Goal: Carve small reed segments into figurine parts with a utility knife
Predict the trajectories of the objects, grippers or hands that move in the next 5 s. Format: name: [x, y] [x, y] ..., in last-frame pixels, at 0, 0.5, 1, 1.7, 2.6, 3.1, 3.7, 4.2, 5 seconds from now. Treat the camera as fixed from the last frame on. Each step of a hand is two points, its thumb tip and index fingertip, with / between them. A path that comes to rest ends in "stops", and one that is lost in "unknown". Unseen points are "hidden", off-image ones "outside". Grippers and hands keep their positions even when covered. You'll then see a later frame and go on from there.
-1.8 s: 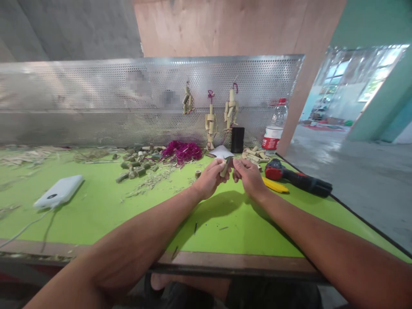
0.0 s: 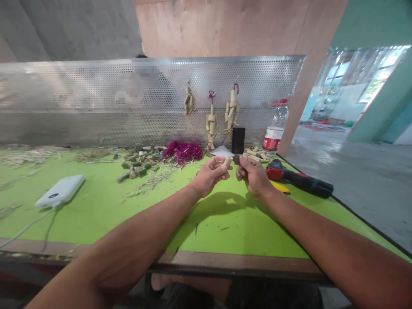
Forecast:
short pale reed segment: [227, 163] [226, 167] [228, 170] [228, 174] [225, 174] [227, 168] [227, 171] stops
small dark piece of sandpaper: [236, 160] [235, 160] [232, 167] [229, 168] [225, 171] [234, 169] [231, 165] [228, 166] [227, 167]
left hand: [228, 167]/[226, 163] [228, 168]/[234, 165] [234, 178]/[235, 161] [233, 179]/[232, 167] [232, 183]/[229, 167] [232, 178]/[229, 162] [233, 180]/[232, 164] [235, 179]/[235, 169] [236, 181]/[235, 171]
right hand: [241, 157]/[241, 167] [240, 158]/[241, 168] [233, 162]/[239, 174] [228, 166]/[235, 176] [227, 167]/[233, 177] [235, 165]/[238, 167] [233, 165]/[231, 165] [230, 166]/[231, 170] [230, 166]/[231, 171]

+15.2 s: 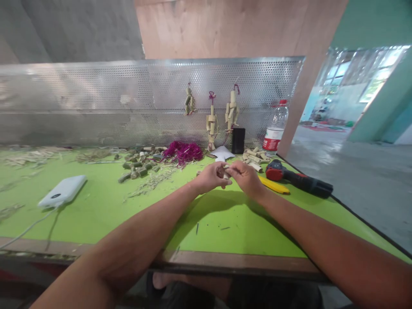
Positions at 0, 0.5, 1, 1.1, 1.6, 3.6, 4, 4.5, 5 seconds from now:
small dark piece of sandpaper: [227, 167] [235, 162] [233, 162] [232, 164] [229, 166] hidden hidden [230, 166] hidden
left hand: [232, 183]/[231, 169] [228, 180]/[229, 161] [228, 168]/[228, 158] [230, 171]/[230, 162] [232, 174]/[233, 173] [232, 173]/[231, 179] [231, 172]/[228, 168] [231, 169]/[229, 177] [233, 173]/[233, 174]
right hand: [227, 170]/[230, 175] [238, 159]/[238, 163] [235, 161]/[236, 165] [234, 162]/[236, 166] [231, 167]/[234, 171] [231, 164]/[230, 170] [228, 166]/[228, 173] [231, 165]/[230, 169] [233, 159]/[232, 167]

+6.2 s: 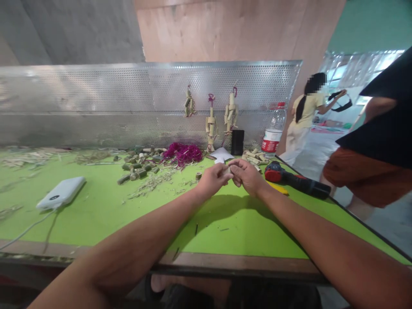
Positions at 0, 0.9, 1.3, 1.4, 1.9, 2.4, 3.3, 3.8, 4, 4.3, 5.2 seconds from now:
small dark piece of sandpaper: [230, 168] [229, 165] [231, 172] [233, 170] [232, 169] [234, 168] [237, 166] [236, 161] [238, 164] [238, 167] hidden
left hand: [232, 173]/[228, 174] [230, 175]/[225, 177] [230, 172]/[231, 178] [230, 172]/[234, 179] [234, 175]/[231, 183] [231, 176]/[229, 182] [229, 176]/[232, 180] [228, 172]/[232, 175] [230, 176]/[230, 176] [230, 178]/[231, 179] [226, 174]/[227, 171]
right hand: [232, 166]/[230, 166] [231, 168]/[227, 164] [233, 169]/[229, 167] [235, 168]/[229, 166] [234, 170]/[227, 169] [228, 172]/[225, 172] [239, 166]/[240, 170] [239, 164]/[236, 162] [237, 166]/[241, 162] [239, 167]/[239, 161] [230, 175]/[227, 168]

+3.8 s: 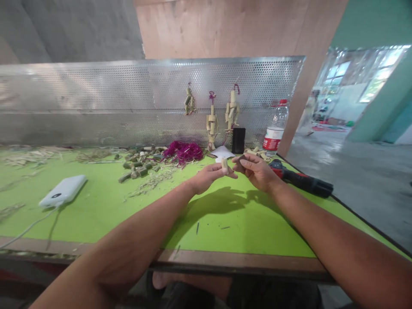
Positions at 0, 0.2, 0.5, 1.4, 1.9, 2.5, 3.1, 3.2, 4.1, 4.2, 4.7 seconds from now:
short pale reed segment: [225, 166] [228, 168] [229, 168] [223, 170] [232, 179] [230, 171] [228, 165] [222, 162] [228, 171] [227, 171] [218, 166]
left hand: [229, 170]/[233, 174] [231, 175]/[232, 174] [231, 176]/[232, 177] [227, 173]/[228, 170] [239, 181]/[242, 181] unknown
right hand: [240, 162]/[238, 160] [239, 164]/[242, 160] [240, 165]/[240, 160] [232, 174]/[228, 167] [232, 175]/[228, 172] [233, 175]/[230, 172] [234, 169]/[233, 166] [233, 170]/[232, 163] [229, 175]/[226, 175] stops

